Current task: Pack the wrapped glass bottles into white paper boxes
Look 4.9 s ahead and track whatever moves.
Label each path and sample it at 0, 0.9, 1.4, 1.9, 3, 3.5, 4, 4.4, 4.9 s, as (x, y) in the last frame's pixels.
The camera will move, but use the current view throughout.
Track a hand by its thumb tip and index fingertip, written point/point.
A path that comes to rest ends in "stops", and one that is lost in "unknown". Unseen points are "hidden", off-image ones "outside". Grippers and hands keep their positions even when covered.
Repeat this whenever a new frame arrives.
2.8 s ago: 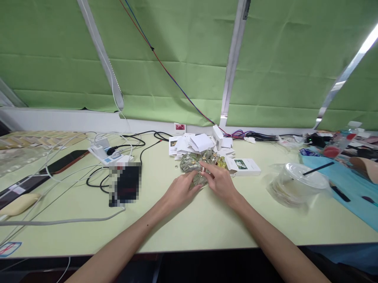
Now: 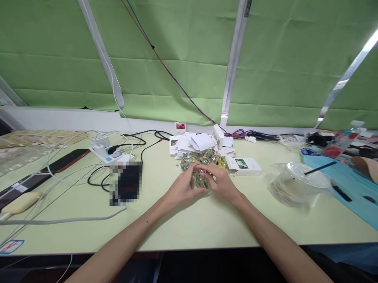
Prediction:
left hand: (205, 189)/(201, 166) (206, 187)/(202, 166) (204, 185)/(202, 172) (203, 184)/(198, 183) (198, 183)/(193, 185) (200, 181)/(195, 182) (203, 183)/(201, 166) (203, 181)/(201, 167) (201, 180)/(198, 168)
right hand: (203, 173)/(194, 168) (199, 175)/(196, 172) (201, 175)/(195, 169) (200, 177)/(196, 170) (199, 176)/(198, 171) (199, 174)/(198, 167) (211, 164)/(208, 161) (209, 165)/(206, 164) (207, 168)/(203, 168)

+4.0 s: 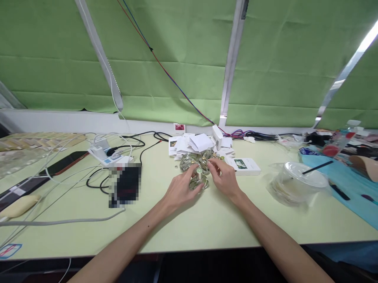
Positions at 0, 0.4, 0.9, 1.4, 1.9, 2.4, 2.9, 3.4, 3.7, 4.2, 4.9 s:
bunch of wrapped glass bottles: (198, 178) (199, 178) (198, 176) (197, 174) (197, 173) (195, 170) (195, 171) (191, 169) stops
left hand: (201, 183)/(200, 167) (202, 182)/(199, 168) (199, 180)/(197, 169) (196, 179)/(195, 165) (191, 180)/(193, 164) (191, 174)/(189, 161) (193, 172)/(191, 169) (202, 190)/(206, 182) (198, 187)/(203, 182) (197, 184)/(198, 189) (206, 196)/(203, 204)
right hand: (210, 164)/(206, 162) (208, 165)/(204, 165) (205, 169)/(202, 169) (204, 170)/(200, 169) (206, 170)/(202, 169) (217, 166)/(212, 161) (215, 168)/(210, 163) (211, 172)/(206, 172) (207, 175)/(203, 174) (205, 178)/(200, 175) (230, 172)/(229, 154)

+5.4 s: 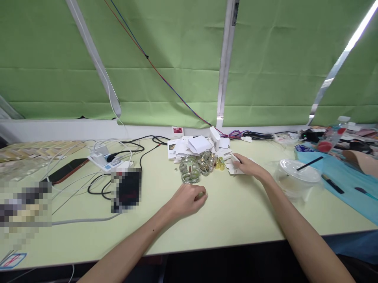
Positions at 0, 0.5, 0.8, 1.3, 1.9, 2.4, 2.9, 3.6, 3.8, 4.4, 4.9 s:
white paper box with yellow flower picture: (216, 138) (216, 138) (216, 138) (216, 138) (211, 139) (209, 132) (200, 146) (179, 157) (179, 158) (193, 168) (201, 174)
left hand: (204, 195)/(202, 204) (203, 195)/(202, 203) (203, 195)/(202, 203) (200, 193)/(198, 202) (198, 194)/(197, 202) (200, 181)/(199, 188) (174, 163)/(183, 164) (172, 164)/(174, 163) (179, 166)/(174, 163) (192, 175)/(187, 166) (200, 179)/(197, 169)

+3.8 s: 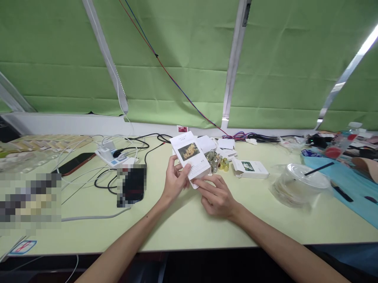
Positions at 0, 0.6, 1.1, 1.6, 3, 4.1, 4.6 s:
white paper box with yellow flower picture: (191, 156) (203, 166) (211, 172) (216, 169) (204, 157) stops
left hand: (190, 163)/(183, 160) (201, 173)/(196, 164) (209, 178)/(205, 167) (207, 181)/(199, 157) (201, 170)/(198, 157) (203, 172)/(201, 159) (203, 172)/(201, 159)
right hand: (206, 192)/(194, 191) (227, 165)/(220, 161) (222, 165)/(218, 157) (227, 161)/(225, 155) (219, 168)/(214, 153) (215, 171)/(212, 159) (215, 171)/(212, 158)

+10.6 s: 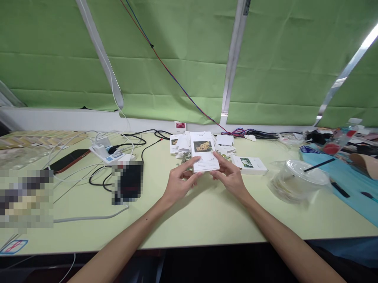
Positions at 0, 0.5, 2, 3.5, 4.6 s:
white paper box with yellow flower picture: (204, 152) (204, 152) (205, 153) (217, 159) (222, 161)
left hand: (202, 173)/(200, 159) (201, 172)/(200, 160) (200, 172)/(201, 161) (206, 182)/(203, 161) (198, 178)/(202, 171)
right hand: (210, 172)/(211, 152) (211, 171)/(210, 152) (211, 171)/(210, 155) (215, 167)/(221, 151) (210, 165)/(226, 151)

